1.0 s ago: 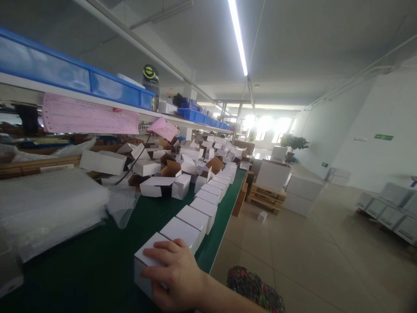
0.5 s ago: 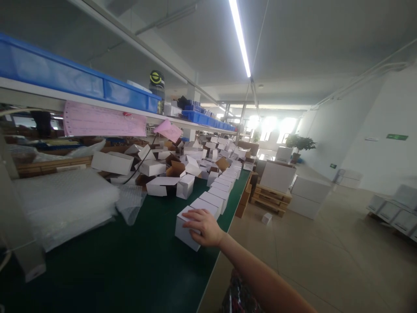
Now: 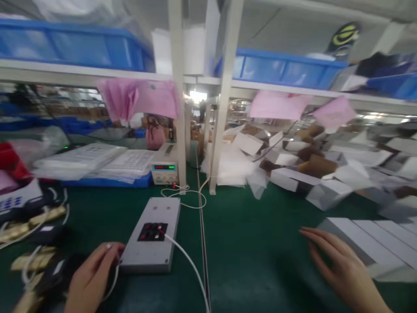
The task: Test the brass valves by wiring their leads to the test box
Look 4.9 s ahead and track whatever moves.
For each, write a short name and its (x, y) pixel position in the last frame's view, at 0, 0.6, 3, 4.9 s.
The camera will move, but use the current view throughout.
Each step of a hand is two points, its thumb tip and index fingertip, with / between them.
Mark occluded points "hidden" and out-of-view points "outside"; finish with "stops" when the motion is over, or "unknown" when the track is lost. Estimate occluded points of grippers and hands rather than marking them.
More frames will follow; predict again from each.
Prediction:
grey test box with terminal clips: (152, 235) (178, 233) (180, 224) (180, 224)
white test cable with red and black wires: (194, 267) (194, 267) (211, 225) (159, 248)
left hand: (117, 244)/(121, 250) (146, 238)/(155, 241) (166, 244)/(155, 253) (122, 230)/(112, 223)
right hand: (309, 244)/(297, 233) (192, 216)/(187, 214) (238, 213)/(234, 217) (185, 227)/(194, 255)

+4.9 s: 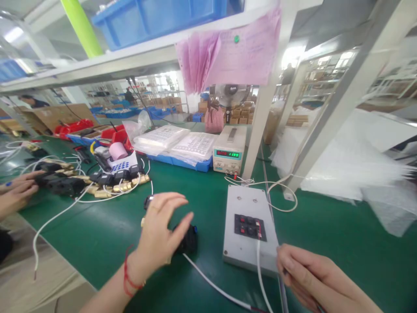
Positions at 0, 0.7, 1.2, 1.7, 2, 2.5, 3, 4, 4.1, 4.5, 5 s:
brass valve with labelled black actuator and white lead: (148, 204) (152, 202) (126, 164) (97, 121) (149, 194) (156, 200) stops
white test cable with red and black wires: (266, 300) outside outside outside outside outside outside outside outside outside outside
left hand: (188, 210)/(179, 198) (162, 193)/(154, 182) unknown
right hand: (281, 253)/(280, 287) (284, 250)/(275, 277) (280, 246)/(275, 271) (278, 246)/(275, 273) (277, 244)/(276, 272) (280, 247)/(279, 275) (275, 249)/(275, 276) (291, 242)/(288, 265) (308, 236)/(301, 258) (344, 234)/(323, 256) (330, 244)/(316, 267)

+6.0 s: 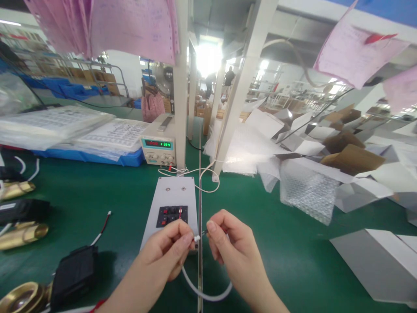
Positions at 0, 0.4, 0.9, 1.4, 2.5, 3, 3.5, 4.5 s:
white test cable with red and black wires: (207, 297) (204, 295) (203, 297) (203, 296) (201, 306) (206, 299) (208, 296) (207, 300)
left hand: (196, 229)/(187, 252) (193, 234)/(189, 251) (187, 236)/(185, 251) (185, 234)/(184, 248) (190, 237)/(192, 257) (190, 234)/(192, 250) (189, 237)/(205, 243) (185, 240)/(195, 236)
right hand: (207, 218)/(210, 241) (207, 219)/(210, 238) (206, 225)/(206, 244) (208, 225)/(204, 242) (197, 229)/(200, 243) (203, 228)/(203, 235) (208, 226)/(208, 233) (201, 228)/(198, 233)

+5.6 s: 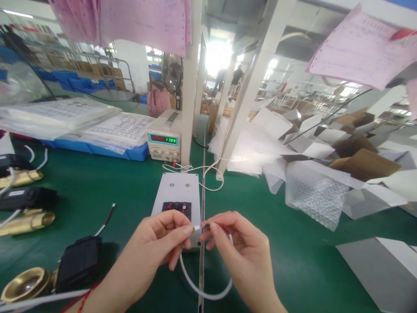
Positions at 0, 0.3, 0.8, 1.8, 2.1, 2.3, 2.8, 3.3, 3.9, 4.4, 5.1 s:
white test cable with red and black wires: (208, 296) (207, 296) (208, 297) (209, 297) (209, 297) (208, 297) (208, 298) (207, 298) (202, 309) (181, 303) (182, 302)
left hand: (200, 225)/(189, 239) (200, 227)/(190, 239) (201, 230)/(190, 242) (204, 227)/(191, 241) (204, 228)/(192, 240) (205, 228)/(193, 240) (205, 227)/(192, 240) (204, 226)/(191, 239) (205, 233)/(191, 242) (201, 240)/(191, 244) (196, 241)/(191, 245)
right hand: (209, 224)/(206, 229) (208, 224)/(204, 230) (208, 228)/(204, 232) (208, 230)/(203, 234) (210, 231)/(203, 237) (210, 230)/(203, 236) (208, 231)/(200, 236) (206, 232)/(199, 237) (206, 232)/(200, 240) (203, 231)/(202, 242) (202, 233)/(199, 247)

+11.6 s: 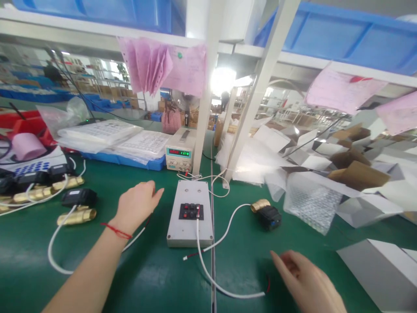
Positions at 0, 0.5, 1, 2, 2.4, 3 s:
brass valve with labelled black actuator and white lead: (79, 206) (79, 206) (79, 206) (107, 201) (113, 201) (123, 197)
white test cable with red and black wires: (218, 287) (213, 289) (208, 291) (215, 273) (215, 275) (213, 273)
left hand: (163, 191)/(155, 201) (155, 213)/(157, 217) (184, 196)/(179, 199) (209, 221)/(212, 230) (208, 220)/(213, 226) (206, 217)/(210, 224)

